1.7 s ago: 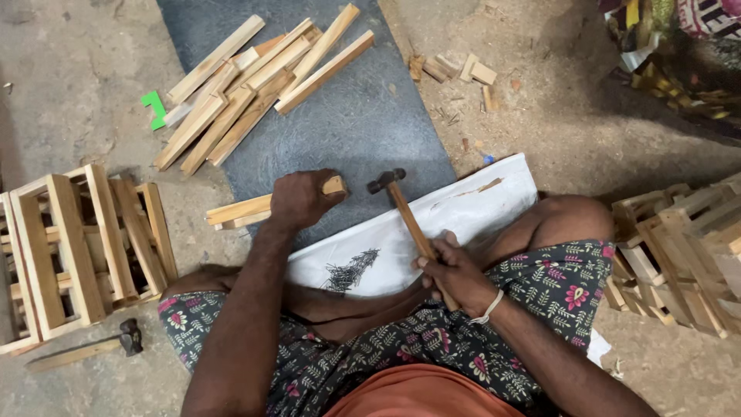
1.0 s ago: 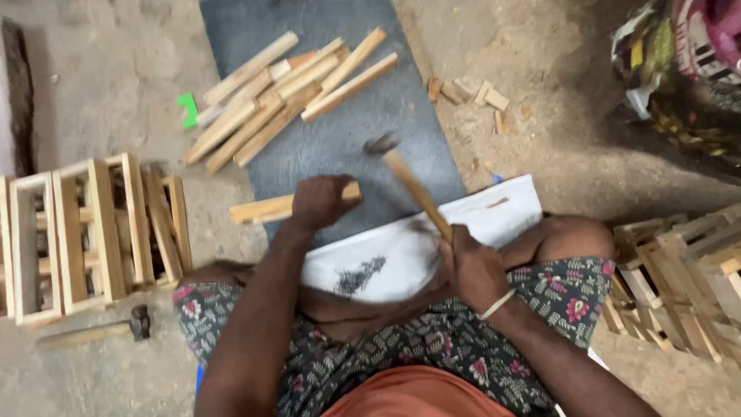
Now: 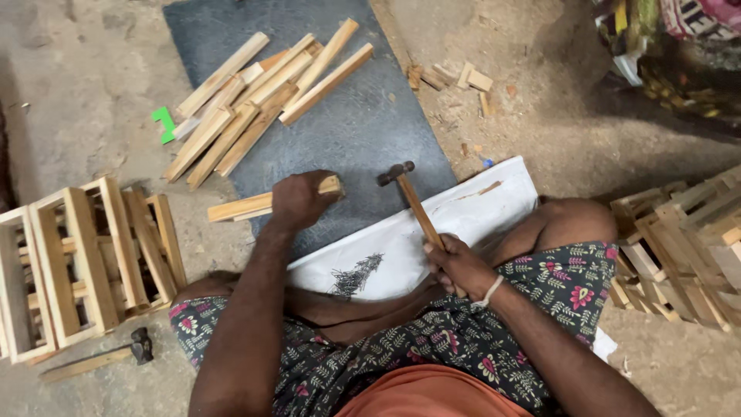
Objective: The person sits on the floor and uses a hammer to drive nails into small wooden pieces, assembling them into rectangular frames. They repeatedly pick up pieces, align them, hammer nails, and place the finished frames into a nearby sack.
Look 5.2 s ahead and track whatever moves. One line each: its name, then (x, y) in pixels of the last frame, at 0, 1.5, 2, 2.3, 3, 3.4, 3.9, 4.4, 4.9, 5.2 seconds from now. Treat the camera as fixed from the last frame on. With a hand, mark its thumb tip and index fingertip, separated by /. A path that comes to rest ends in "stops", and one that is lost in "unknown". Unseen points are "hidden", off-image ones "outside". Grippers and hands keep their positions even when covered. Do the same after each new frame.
ball-peen hammer with wooden handle: (426, 226) (402, 212) (447, 185) (401, 210) (448, 221) (448, 220) (426, 240) (412, 248) (425, 247) (425, 247)
rectangular wooden frame: (274, 203) (276, 205) (296, 214) (298, 215) (310, 207) (155, 253) (22, 325) (60, 315) stops
long wooden slat: (199, 144) (199, 144) (199, 144) (199, 144) (199, 144) (199, 144) (199, 144) (186, 153) (232, 201) (285, 234)
left hand: (341, 196)/(333, 176) (342, 200)/(335, 176) (339, 230)/(299, 182) (342, 228)/(302, 185) (338, 230)/(305, 178) (162, 275)/(124, 233) (105, 294)/(69, 256) (224, 150)/(214, 130) (231, 210)/(204, 202) (284, 247)/(266, 232)
right hand: (425, 248)/(425, 253) (431, 242)/(441, 234) (457, 209)/(452, 218) (407, 226)/(409, 232) (452, 239)/(461, 254) (437, 238)/(448, 245) (430, 264)/(435, 264) (421, 285)/(427, 266) (421, 81)/(421, 70) (411, 76)/(418, 71)

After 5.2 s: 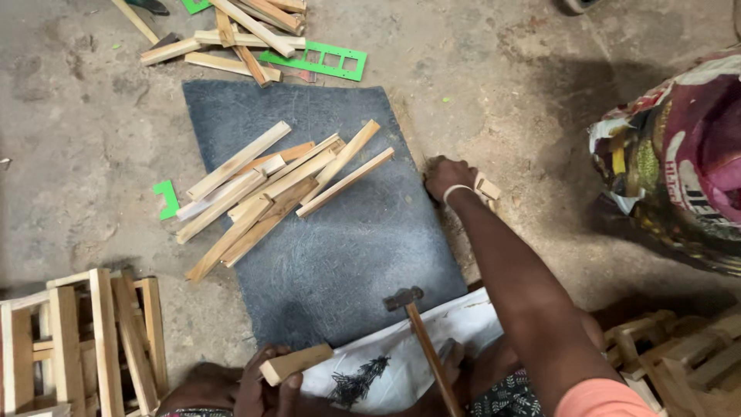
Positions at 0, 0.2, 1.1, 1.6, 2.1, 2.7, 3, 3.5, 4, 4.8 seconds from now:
ball-peen hammer with wooden handle: (431, 354) (431, 354) (431, 354) (431, 354) (431, 354) (431, 354) (444, 374) (430, 356) (367, 328) (427, 397)
long wooden slat: (296, 364) (294, 353) (294, 406) (295, 395) (298, 351) (282, 343) (281, 345) (265, 337) (258, 334) (244, 339)
small wooden block: (431, 176) (441, 189) (375, 311) (367, 309) (359, 306) (342, 322) (340, 321) (337, 291) stops
left hand: (291, 374)/(271, 353) (283, 364)/(268, 339) (255, 381)/(266, 370) (225, 347)/(260, 329) (282, 302)/(277, 281) (349, 333)/(341, 307) (349, 334)/(341, 307) (295, 299)/(298, 282) (295, 298)/(295, 279) (268, 315)/(243, 292)
right hand: (427, 174)/(433, 167) (452, 183)/(437, 171) (379, 312)/(369, 291) (368, 314)/(362, 299) (358, 319)/(354, 307) (372, 328)/(367, 305) (436, 389)/(430, 386) (427, 375)/(432, 377) (375, 333)/(379, 313) (345, 298)/(347, 284)

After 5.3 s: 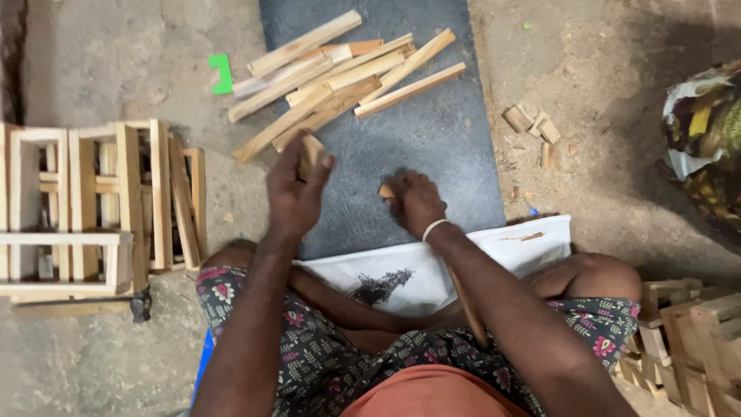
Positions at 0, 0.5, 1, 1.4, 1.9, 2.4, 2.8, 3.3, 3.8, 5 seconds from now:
ball-peen hammer with wooden handle: (456, 280) (456, 280) (456, 280) (456, 280) (456, 280) (456, 280) (456, 280) (462, 248) (491, 252) (469, 267)
long wooden slat: (306, 174) (327, 185) (322, 190) (302, 209) (290, 217) (311, 213) (312, 215) (311, 215) (308, 210) (393, 265)
small wooden block: (387, 191) (380, 201) (382, 214) (374, 207) (381, 208) (381, 206) (369, 216) (367, 215) (365, 209) (421, 255)
left hand: (330, 160)/(312, 133) (351, 180)/(335, 152) (341, 166)/(327, 143) (370, 205)/(364, 174) (359, 217)/(349, 190) (378, 221)/(370, 190) (376, 221)/(371, 198) (375, 219)/(369, 195) (371, 218)/(367, 196) (411, 271)/(402, 245)
right hand: (393, 199)/(392, 181) (384, 204)/(378, 188) (393, 216)/(374, 203) (384, 214)/(378, 198) (399, 218)/(384, 199) (389, 215)/(382, 197) (397, 221)/(396, 195) (468, 280)/(469, 269) (471, 264)/(486, 243) (413, 272)/(429, 252)

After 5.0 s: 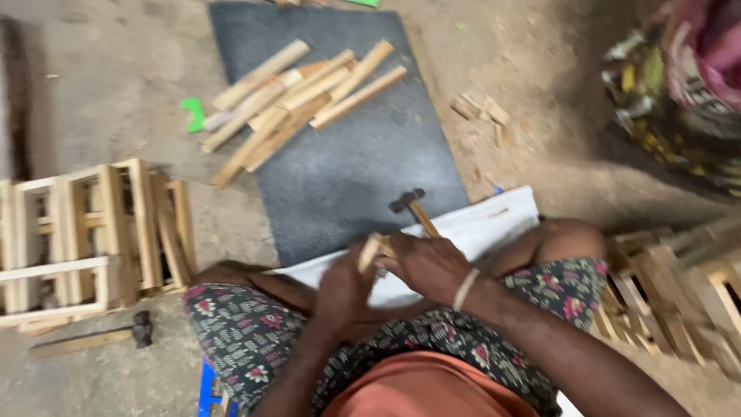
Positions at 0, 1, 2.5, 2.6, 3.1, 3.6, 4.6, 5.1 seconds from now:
ball-peen hammer with wooden handle: (438, 246) (438, 246) (418, 213) (412, 226) (419, 224) (427, 230) (442, 253) (442, 253)
long wooden slat: (364, 262) (306, 226) (320, 231) (318, 233) (320, 231) (319, 236) (333, 219) (333, 219)
small wooden block: (387, 248) (383, 221) (365, 208) (364, 209) (365, 208) (364, 214) (425, 166) (425, 166)
left hand: (380, 264)/(370, 242) (347, 211)/(334, 187) (357, 210)/(352, 208) (358, 210)/(352, 207) (354, 210)/(351, 204) (355, 212)/(349, 210) (356, 195)/(353, 197) outside
right hand: (377, 263)/(393, 244) (386, 223)/(386, 213) (410, 229)/(422, 224) (412, 236)/(424, 234) (415, 242)/(427, 239) (426, 245)/(432, 241) (442, 189)/(443, 176) (458, 189)/(466, 171)

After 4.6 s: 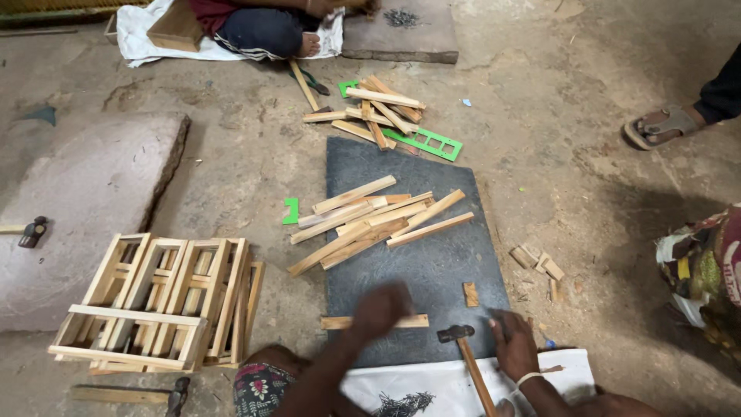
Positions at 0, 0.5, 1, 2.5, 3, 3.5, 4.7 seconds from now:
long wooden slat: (374, 322) (374, 322) (374, 322) (374, 322) (374, 322) (374, 322) (358, 338)
green-handled pliers: (313, 81) (313, 81) (313, 81) (313, 81) (288, 138) (425, 342) (427, 353)
left hand: (410, 305)/(405, 306) (312, 96)/(316, 102) (324, 108)/(325, 114) (336, 141)/(318, 148) (290, 149)/(294, 147) (411, 358)/(415, 363) (384, 344)/(387, 332)
right hand: (493, 320)/(495, 308) (509, 325)/(518, 309) (507, 328)/(513, 313) (509, 325)/(514, 310) (512, 324)/(516, 311) (455, 377)/(452, 359) (433, 400)/(436, 373)

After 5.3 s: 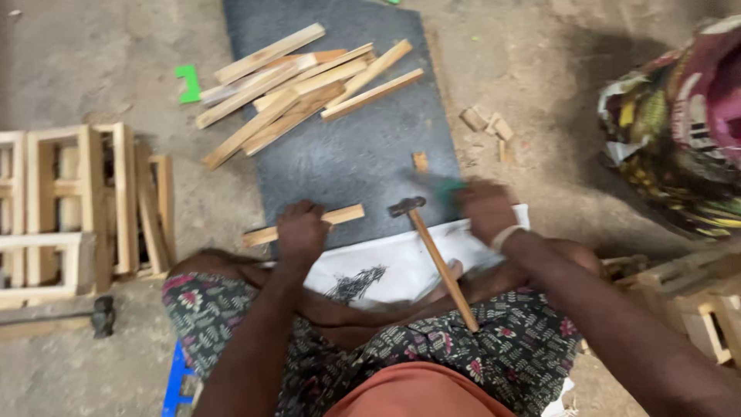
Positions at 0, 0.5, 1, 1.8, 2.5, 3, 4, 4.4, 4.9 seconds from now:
ball-peen hammer with wooden handle: (441, 265) (447, 266) (409, 243) (422, 253) (418, 240) (416, 238) (403, 224) (399, 230) (428, 269)
long wooden slat: (303, 225) (305, 210) (305, 210) (293, 212) (297, 206) (286, 201) (287, 201) (292, 205) (305, 196)
green-handled pliers: (446, 189) (509, 188) stops
left hand: (330, 230)/(321, 213) (339, 222)/(345, 209) (362, 272)/(372, 260) (346, 192)/(347, 185) (350, 207)/(349, 200) (343, 186)/(342, 182) (344, 187)/(342, 181) (348, 202)/(331, 166) (328, 196)/(326, 174)
right hand: (469, 210)/(455, 198) (427, 245)/(427, 220) (404, 257)/(402, 233) (425, 267)/(414, 261) (421, 260)/(423, 248) (420, 259)/(421, 254) (408, 242)/(416, 225) (410, 252)/(419, 241) (427, 222)/(429, 201)

